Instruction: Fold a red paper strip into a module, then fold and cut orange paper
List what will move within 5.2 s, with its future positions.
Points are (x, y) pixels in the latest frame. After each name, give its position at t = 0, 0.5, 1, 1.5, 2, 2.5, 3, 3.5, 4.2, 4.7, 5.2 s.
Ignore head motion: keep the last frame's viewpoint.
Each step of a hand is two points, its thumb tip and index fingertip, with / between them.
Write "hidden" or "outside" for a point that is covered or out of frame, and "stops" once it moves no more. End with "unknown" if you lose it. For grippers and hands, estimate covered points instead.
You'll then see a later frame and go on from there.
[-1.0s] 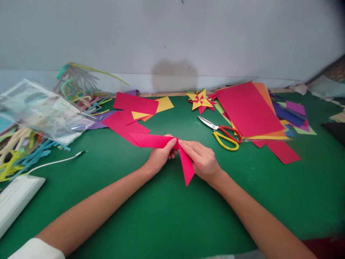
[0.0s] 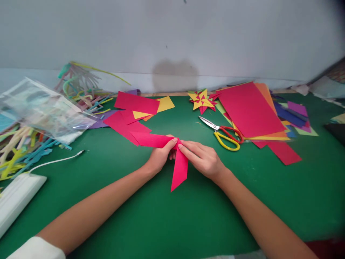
left hand: (178, 138)/(175, 147) (178, 138)/(177, 148) (177, 137)/(177, 141) (176, 138)/(175, 142) (177, 138)/(175, 144) (176, 137)/(175, 141) (176, 137)/(175, 141) (179, 137)/(179, 139) (183, 140)/(180, 141) (181, 139)/(179, 137) (180, 139)/(176, 141)
right hand: (188, 154)/(176, 148) (186, 152)/(179, 143) (185, 143)/(184, 147) (184, 144)/(183, 149) (186, 152)/(178, 142) (184, 154)/(176, 139) (191, 151)/(176, 143) (181, 146)/(181, 137) (184, 143)/(184, 141) (183, 143)/(182, 147) (181, 144)/(182, 148)

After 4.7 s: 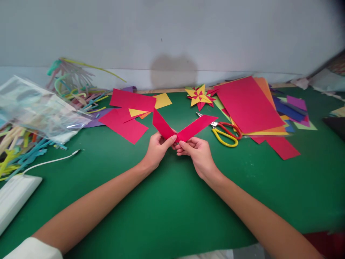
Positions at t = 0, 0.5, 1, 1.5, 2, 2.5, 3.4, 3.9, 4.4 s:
left hand: (178, 136)/(176, 134) (177, 136)/(173, 138) (178, 137)/(176, 141) (177, 136)/(174, 141) (177, 137)/(176, 141) (176, 136)/(177, 141) (177, 136)/(175, 137) (176, 136)/(175, 140) (176, 136)/(173, 144)

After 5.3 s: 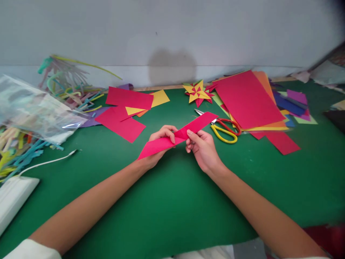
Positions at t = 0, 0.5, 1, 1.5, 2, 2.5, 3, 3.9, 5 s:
red paper strip with slanted ends: (178, 137) (182, 138) (182, 141) (178, 140) (178, 137) (178, 139) (183, 145) (185, 147) (192, 171)
left hand: (179, 143)/(174, 144) (181, 145)/(183, 138) (174, 140)/(179, 129) (177, 135)/(175, 139) (174, 136)/(176, 133) (176, 137)/(178, 135) (180, 140)/(182, 139) (179, 143)/(182, 143) (189, 154)/(185, 160)
right hand: (187, 130)/(190, 137) (186, 131)/(191, 141) (186, 132)/(189, 138) (178, 140)/(178, 141) (179, 139)/(179, 139) (182, 137)/(182, 134) (189, 139)/(183, 139) (192, 140)/(185, 142) (183, 158)/(206, 159)

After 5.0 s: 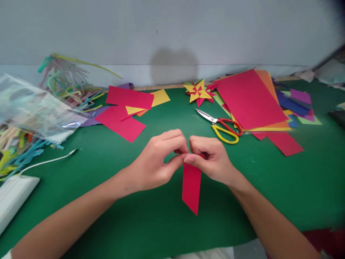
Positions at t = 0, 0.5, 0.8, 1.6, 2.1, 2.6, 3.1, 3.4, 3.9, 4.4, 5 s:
red paper strip with slanted ends: (192, 173) (192, 176) (198, 175) (184, 138) (174, 136) (180, 137) (176, 138) (181, 137) stops
left hand: (189, 155)/(185, 162) (192, 150)/(183, 161) (194, 154)/(184, 161) (182, 133)/(181, 130) (172, 130)/(170, 129) (175, 133)/(183, 133) (183, 146)/(181, 140) (183, 144)/(182, 140) (183, 146)/(181, 143) (179, 143)/(181, 141) (180, 143)/(178, 140)
right hand: (183, 159)/(207, 160) (185, 151)/(205, 158) (189, 150)/(202, 160) (186, 136)/(183, 131) (180, 147)/(174, 140) (184, 140)/(183, 138) (186, 135)/(186, 127) (184, 134)/(183, 133) (183, 136)/(185, 142) (182, 140)/(183, 144) (181, 140)/(181, 144)

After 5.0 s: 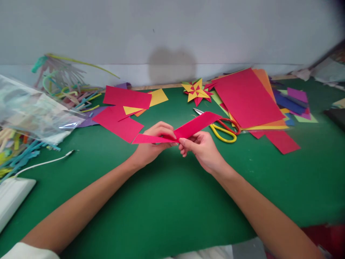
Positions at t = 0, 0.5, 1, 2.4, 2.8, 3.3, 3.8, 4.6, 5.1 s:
left hand: (177, 143)/(175, 139) (179, 139)/(175, 136) (178, 136)/(171, 132) (176, 135)/(172, 134) (175, 133)/(171, 133) (174, 132)/(167, 132) (174, 132)/(166, 134) (175, 132)/(164, 120) (175, 133)/(163, 127)
right hand: (179, 140)/(179, 143) (178, 139)/(177, 141) (179, 138)/(177, 140) (178, 138)/(177, 143) (176, 139)/(176, 144) (175, 140)/(175, 145) (172, 143)/(172, 144) (175, 141)/(177, 143) (172, 143)/(173, 145)

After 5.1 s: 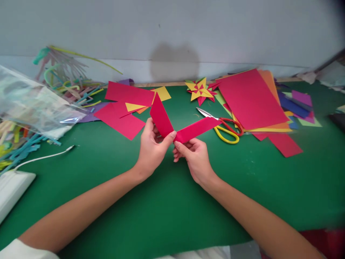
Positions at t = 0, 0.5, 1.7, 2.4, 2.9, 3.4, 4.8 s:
left hand: (178, 132)/(166, 126) (179, 132)/(168, 127) (183, 136)/(180, 144) (182, 135)/(175, 145) (182, 134)/(176, 144) (183, 135)/(178, 144) (182, 136)/(178, 141)
right hand: (175, 142)/(175, 144) (176, 142)/(175, 143) (181, 140)/(179, 144) stops

